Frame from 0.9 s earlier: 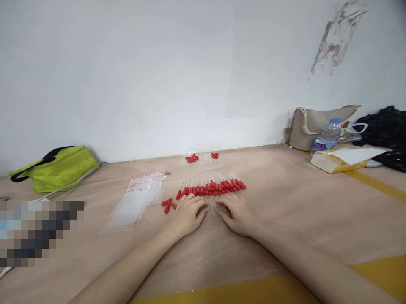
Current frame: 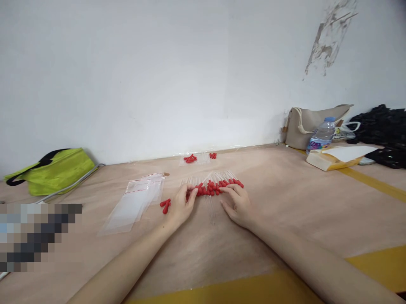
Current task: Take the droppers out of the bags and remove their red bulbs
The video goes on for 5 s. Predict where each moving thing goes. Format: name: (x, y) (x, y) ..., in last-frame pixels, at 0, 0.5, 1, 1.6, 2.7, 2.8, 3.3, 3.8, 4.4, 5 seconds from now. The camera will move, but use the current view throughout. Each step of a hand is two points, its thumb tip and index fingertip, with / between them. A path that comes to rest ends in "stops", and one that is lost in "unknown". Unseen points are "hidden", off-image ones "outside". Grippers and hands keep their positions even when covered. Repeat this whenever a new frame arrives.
red dropper bulb: hidden (200, 207) (202, 214) (163, 193) (161, 200) stops
clear glass dropper tube: hidden (212, 206) (212, 213) (216, 197) (215, 202) hidden hidden hidden hidden hidden
red dropper bulb: hidden hidden hidden hidden hidden hidden hidden (206, 181) (201, 189) (202, 211)
clear glass dropper tube: hidden hidden hidden hidden hidden hidden hidden hidden (212, 177) (213, 212)
left hand: (196, 190)/(196, 191) (200, 214)/(201, 204) (199, 212)/(198, 216) (163, 195)/(164, 191) (187, 207)/(188, 208) (198, 213)/(199, 212) (202, 216)/(203, 213) (214, 183)/(206, 185) (201, 193)/(198, 196) (200, 214)/(201, 206)
right hand: (224, 201)/(220, 190) (220, 206)/(214, 205) (220, 210)/(220, 214) (226, 201)/(220, 200) (224, 207)/(218, 200) (227, 208)/(220, 201) (224, 212)/(220, 207) (228, 202)/(226, 200) (227, 198)/(228, 182) (217, 212)/(216, 212)

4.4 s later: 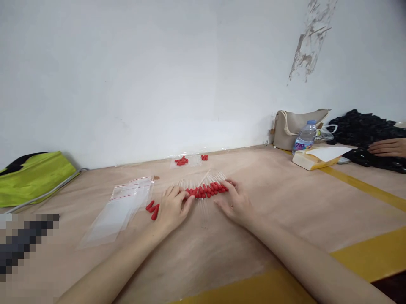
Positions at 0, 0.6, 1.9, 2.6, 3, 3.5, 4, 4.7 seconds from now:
red dropper bulb: (192, 193) (193, 216) (175, 214) (181, 216) (188, 215) (215, 199) (228, 198) (225, 201)
clear glass dropper tube: (204, 180) (205, 215) (214, 207) (208, 206) hidden hidden hidden hidden
left hand: (192, 196)/(189, 200) (192, 219)/(192, 210) (179, 220)/(175, 229) (179, 220)/(185, 213) (189, 218)/(190, 215) (207, 218)/(209, 206) (211, 222)/(218, 217) (224, 187)/(225, 187)
right hand: (218, 201)/(219, 184) (208, 215)/(207, 215) (217, 209)/(217, 212) (216, 208)/(210, 207) (210, 209)/(207, 206) (222, 200)/(217, 200) (230, 200)/(232, 203) (232, 186)/(237, 196)

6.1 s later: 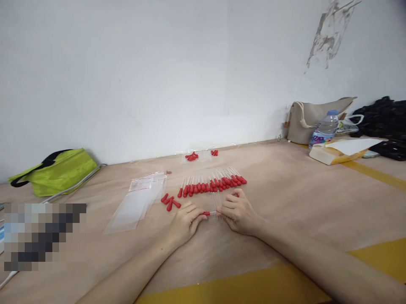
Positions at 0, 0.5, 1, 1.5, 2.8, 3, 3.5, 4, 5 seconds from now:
red dropper bulb: (206, 214) (205, 216) (170, 189) (166, 196) hidden hidden (166, 197) stops
clear glass dropper tube: (215, 214) (214, 215) (221, 192) (220, 204) hidden hidden hidden hidden hidden
red dropper bulb: (244, 181) (244, 181) (244, 181) (244, 181) (249, 171) (232, 181) (213, 209) (214, 212) (241, 188)
clear glass dropper tube: hidden (239, 172) (239, 172) (239, 172) (239, 163) (219, 182) (206, 211) (206, 214) (206, 202)
left hand: (205, 216)/(206, 216) (202, 217)/(204, 221) (170, 194)/(174, 188) (167, 195)/(165, 195) (189, 205)/(191, 203) (190, 204)/(190, 191) (205, 214)/(207, 214) (204, 214)/(204, 217) (205, 209)/(208, 208)
right hand: (218, 211)/(220, 213) (219, 213)/(221, 216) (232, 196)/(227, 195) (222, 204)/(223, 201) (244, 171)/(247, 175) (231, 184)/(232, 184) (217, 210)/(215, 209) (219, 210)/(218, 212) (241, 190)/(243, 192)

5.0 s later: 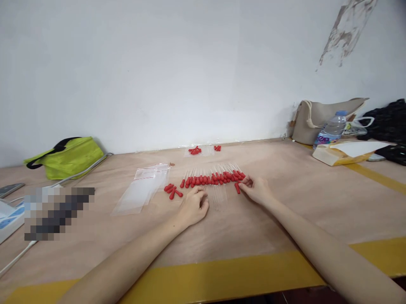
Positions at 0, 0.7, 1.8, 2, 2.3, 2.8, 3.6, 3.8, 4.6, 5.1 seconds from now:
red dropper bulb: hidden (246, 177) (234, 176) (226, 186) (220, 194) (217, 198) (242, 182) (242, 184) stops
clear glass dropper tube: hidden hidden (223, 171) (212, 186) (211, 196) (211, 199) (204, 191) (208, 196) (209, 193) hidden
left hand: (205, 199)/(209, 199) (205, 195)/(207, 189) (204, 196)/(204, 192) (204, 191)/(202, 183) (210, 199)/(213, 195) (208, 199)/(209, 200) (201, 197)/(205, 191) (206, 203)/(210, 194) (204, 197)/(205, 187) (209, 198)/(210, 189)
right hand: (242, 184)/(243, 186) (243, 181)/(243, 181) (235, 174)/(234, 176) (229, 187)/(227, 189) (221, 195)/(218, 194) (222, 197)/(220, 198) (241, 184)/(243, 184) (239, 186)/(242, 186) (243, 172)/(244, 173) (241, 174)/(240, 174)

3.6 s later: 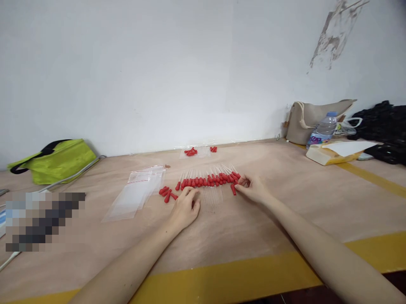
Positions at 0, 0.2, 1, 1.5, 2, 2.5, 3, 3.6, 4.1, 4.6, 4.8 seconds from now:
red dropper bulb: hidden hidden (242, 175) (238, 175) (233, 169) (213, 197) (212, 202) (212, 205) (231, 179) (231, 186) (229, 190)
clear glass dropper tube: hidden hidden hidden (228, 169) (221, 161) (204, 200) (205, 203) (206, 206) (196, 189) (201, 195) (204, 197)
left hand: (197, 200)/(201, 194) (202, 206)/(206, 197) (200, 199)/(201, 190) (206, 201)/(206, 191) (194, 191)/(194, 181) (202, 201)/(205, 198) (202, 202)/(204, 202) (202, 204)/(204, 204) (189, 197)/(194, 189) (195, 200)/(202, 198) (203, 200)/(204, 203)
right hand: (237, 186)/(240, 186) (236, 187)/(238, 187) (239, 173)/(241, 175) (238, 175)/(237, 176) (238, 174)/(235, 172) (218, 200)/(215, 195) (215, 202)/(214, 204) (216, 205)/(215, 207) (235, 182)/(230, 179) (231, 188)/(232, 188) (229, 190)/(229, 190)

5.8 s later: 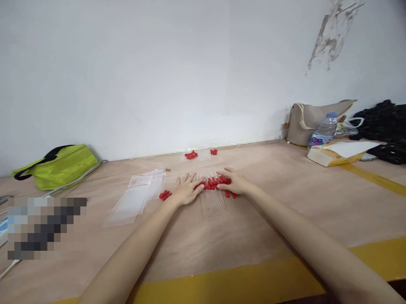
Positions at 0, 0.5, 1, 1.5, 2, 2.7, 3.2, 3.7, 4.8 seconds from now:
red dropper bulb: hidden hidden hidden hidden (180, 183) (196, 200) (205, 213) (202, 215) (160, 186)
clear glass dropper tube: hidden hidden hidden hidden hidden (212, 196) (221, 212) (215, 216) (222, 188)
left hand: (203, 186)/(204, 178) (206, 183)/(206, 177) (210, 200)/(211, 190) (213, 219)/(210, 196) (188, 185)/(185, 183) (191, 202)/(190, 201) (199, 214)/(200, 213) (198, 218)/(201, 214) (160, 188)/(159, 182)
right hand: (218, 186)/(218, 172) (214, 184)/(214, 175) (222, 197)/(222, 186) (219, 214)/(217, 201) (221, 178)/(222, 184) (225, 197)/(225, 180) (222, 215)/(224, 213) (219, 217)/(218, 216) (227, 190)/(222, 190)

